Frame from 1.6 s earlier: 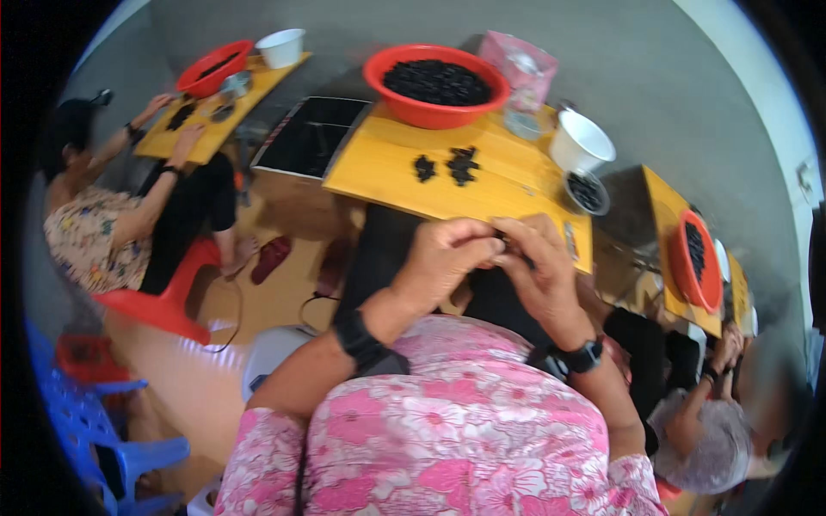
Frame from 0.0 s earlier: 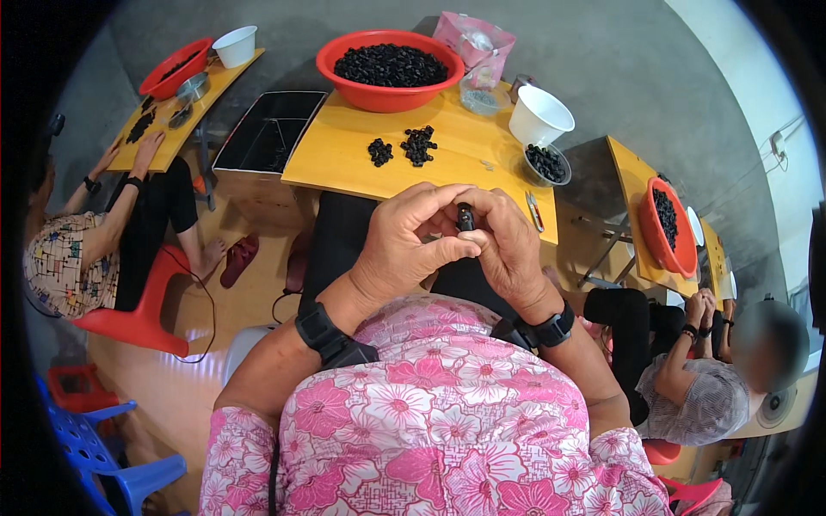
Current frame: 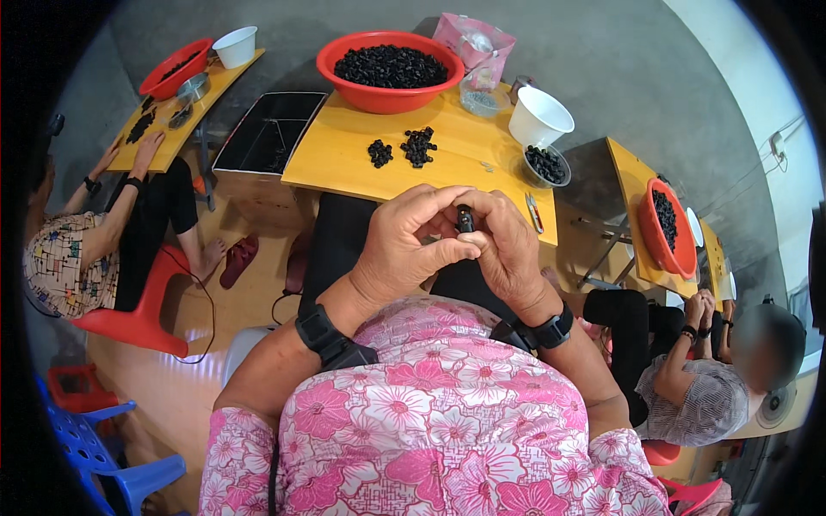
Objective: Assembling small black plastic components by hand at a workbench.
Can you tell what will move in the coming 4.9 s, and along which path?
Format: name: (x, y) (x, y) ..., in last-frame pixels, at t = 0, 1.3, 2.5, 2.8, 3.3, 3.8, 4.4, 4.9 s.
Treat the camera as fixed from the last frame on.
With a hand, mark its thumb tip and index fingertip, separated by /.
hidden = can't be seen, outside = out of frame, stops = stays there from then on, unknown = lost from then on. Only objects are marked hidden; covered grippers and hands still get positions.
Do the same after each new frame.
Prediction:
small black plastic assembly: (465, 219) (468, 229) (472, 233) (472, 238) (473, 230) (512, 173) hidden hidden
left hand: (477, 252)/(472, 194) (464, 237)/(465, 236) (485, 266)/(477, 209) (482, 272)/(479, 207) (477, 261)/(477, 208) (414, 254)/(428, 229) (412, 258)/(421, 247) (415, 251)/(427, 238)
right hand: (462, 232)/(460, 199) (466, 248)/(467, 212) (467, 248)/(470, 217) (467, 251)/(472, 220) (467, 244)/(470, 215) (507, 182)/(511, 167) (515, 162)/(515, 149) (436, 143)/(427, 131)

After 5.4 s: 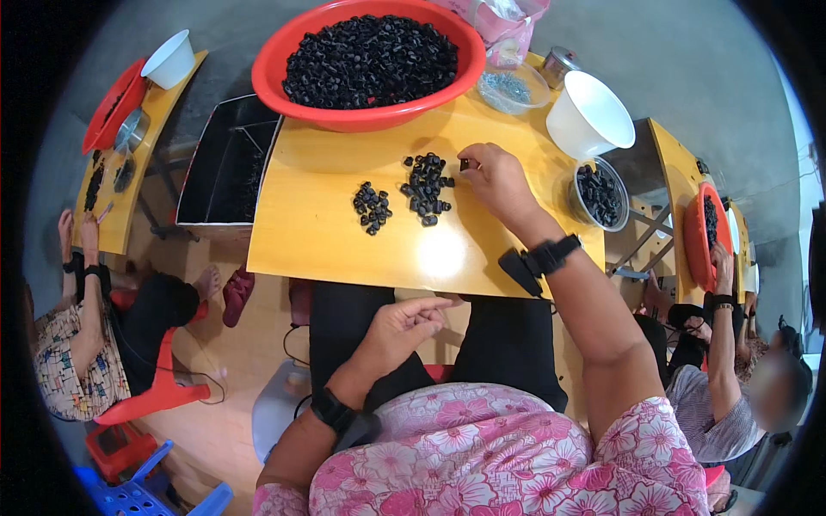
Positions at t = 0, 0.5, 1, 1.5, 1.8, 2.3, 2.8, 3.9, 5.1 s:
small black plastic housing: (466, 164) (439, 301) (431, 306) (431, 308) (430, 305) (428, 304) (429, 304) (431, 308) hidden
small metal spring: hidden (529, 204) (529, 204) (529, 204) (516, 200) (514, 206) (511, 211) (506, 209) (500, 223)
left hand: (438, 327)/(450, 306) (428, 303)/(438, 291) (427, 309)/(433, 302) (427, 310)/(431, 303) (427, 309)/(431, 303) (426, 309)/(430, 301) (426, 308)/(430, 301) (425, 311)/(431, 304) (476, 235)/(473, 226)
right hand: (469, 175)/(463, 161) (448, 312)/(435, 296) (484, 268)/(480, 255) (536, 198)/(532, 194) (527, 195)/(524, 196) (526, 199)/(522, 196) (521, 208)/(514, 208) (510, 207)/(509, 204) (492, 227)/(491, 226)

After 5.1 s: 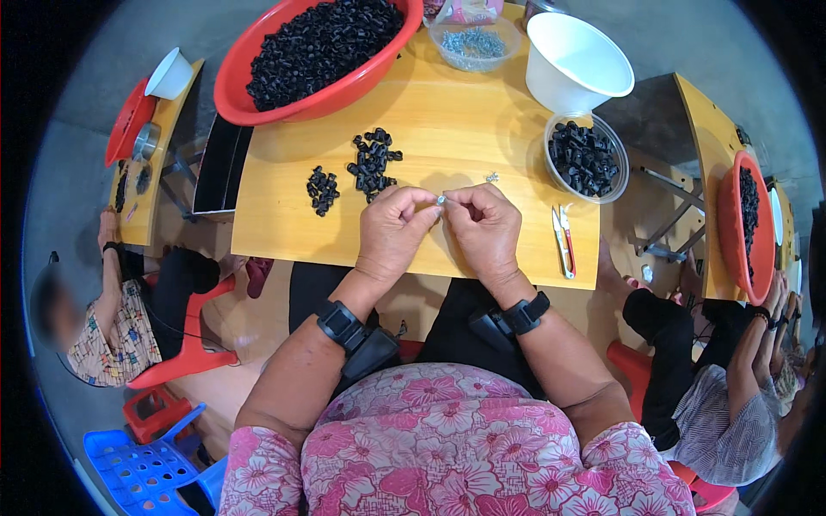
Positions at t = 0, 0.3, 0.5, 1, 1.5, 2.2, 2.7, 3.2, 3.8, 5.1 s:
left hand: (433, 212)/(430, 202) (436, 211)/(430, 207) (435, 212)/(429, 208) (435, 211)/(431, 207) (431, 206)/(430, 206) (428, 204)/(434, 206) (428, 199)/(432, 208) (432, 199)/(430, 203) (430, 203)/(436, 201) (424, 197)/(428, 205)
right hand: (451, 202)/(451, 201) (451, 204)/(453, 205) (449, 205)/(451, 206) (449, 205)/(453, 207) (447, 208)/(448, 191) (437, 211)/(435, 194) (441, 207)/(441, 199) (440, 207)/(442, 198) (443, 204)/(443, 191) (442, 209)/(436, 196)

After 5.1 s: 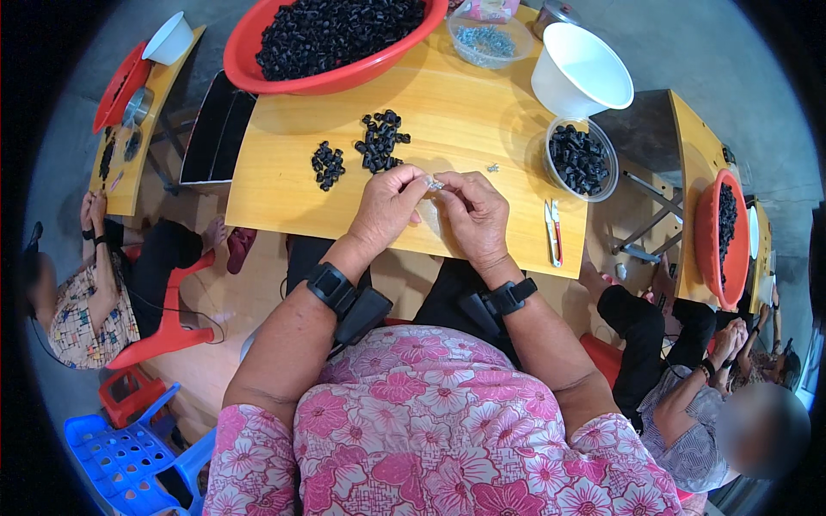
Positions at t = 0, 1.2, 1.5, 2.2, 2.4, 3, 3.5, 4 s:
small metal spring: (434, 183) (434, 186) (435, 184) (439, 183) (440, 181) (438, 183) (433, 192) (428, 202)
left hand: (427, 181)/(429, 189) (426, 177)/(428, 189) (427, 180)/(429, 189) (434, 191)/(433, 184) (435, 189)/(432, 187) (432, 183)/(435, 192) (431, 201)/(437, 187) (432, 206)/(433, 190)
right hand: (443, 193)/(439, 180) (442, 192)/(441, 186) (447, 191)/(445, 187) (451, 188)/(451, 186) (451, 188)/(452, 185) (454, 186)/(454, 184) (458, 183)/(456, 176) (461, 181)/(456, 175)

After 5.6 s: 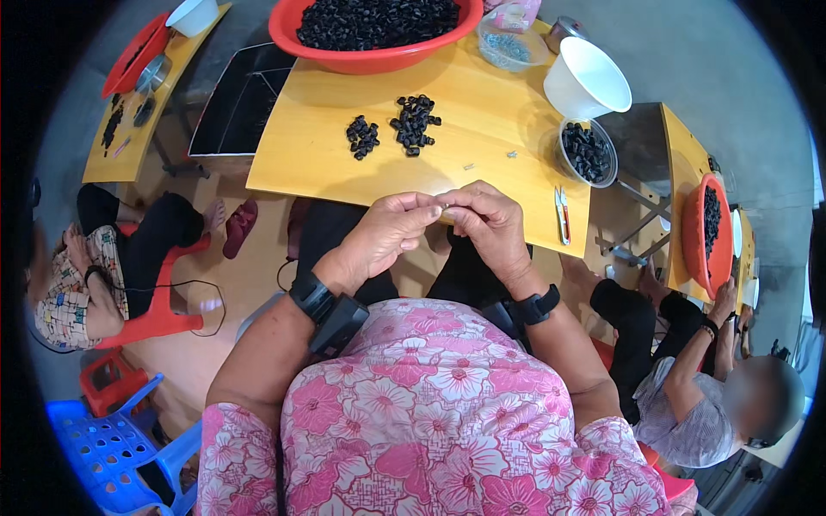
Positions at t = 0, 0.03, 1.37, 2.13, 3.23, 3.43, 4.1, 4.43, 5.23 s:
small black plastic housing: hidden hidden (392, 222) (412, 229) (407, 219) (406, 225) (407, 224) (410, 222) (417, 244)
small black plastic insert: hidden hidden hidden hidden hidden hidden (441, 143) (442, 185) (421, 236)
left hand: (434, 209)/(439, 210) (433, 210)/(438, 211) (405, 230)/(420, 207) (419, 240)/(413, 184) (404, 225)/(407, 227) (404, 230)/(408, 229) (407, 234)/(411, 229) (406, 235)/(410, 225) (413, 254)/(408, 247)
right hand: (451, 214)/(443, 199) (449, 215)/(441, 201) (444, 213)/(446, 209) (421, 231)/(416, 224) (426, 226)/(410, 211) (447, 166)/(436, 149) (449, 150)/(437, 133) (440, 193)/(433, 181) (424, 230)/(415, 224)

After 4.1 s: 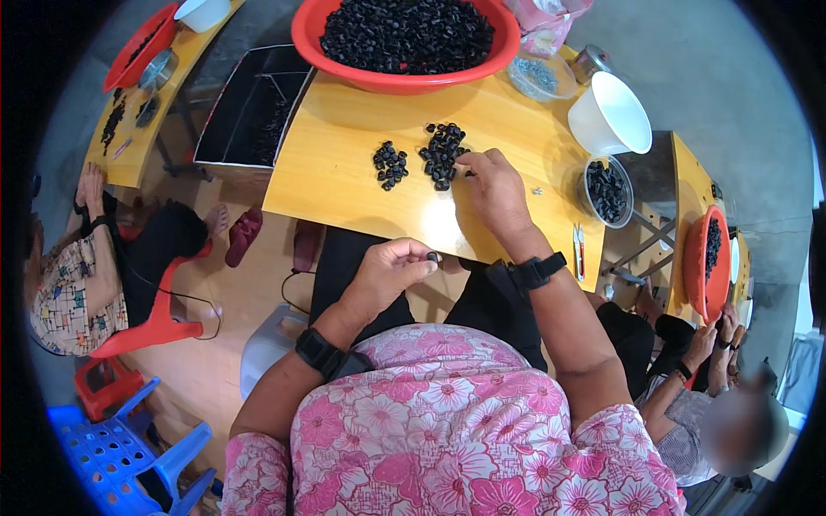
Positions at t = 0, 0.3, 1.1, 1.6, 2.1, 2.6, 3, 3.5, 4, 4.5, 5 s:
small black plastic housing: (432, 257) (438, 257) (446, 282) (446, 279) (444, 269) stops
small black plastic insert: (467, 173) (471, 221) (450, 273) (448, 271) stops
left hand: (432, 267)/(436, 261) (434, 270)/(437, 259) (443, 292)/(437, 284) (445, 289)/(437, 287) (441, 282)/(440, 281) (438, 278)/(438, 275) (436, 275)/(435, 277) (436, 271)/(438, 272) (432, 266)/(437, 265) (433, 268)/(437, 271) (435, 272)/(435, 278)
right hand: (474, 181)/(464, 163) (468, 229)/(462, 216) (453, 267)/(444, 260) (450, 268)/(440, 261) (451, 262)/(441, 257) (450, 270)/(443, 258) (440, 284)/(438, 257) (440, 283)/(440, 257) (436, 284)/(437, 256) (442, 280)/(437, 253) (444, 285)/(437, 257)

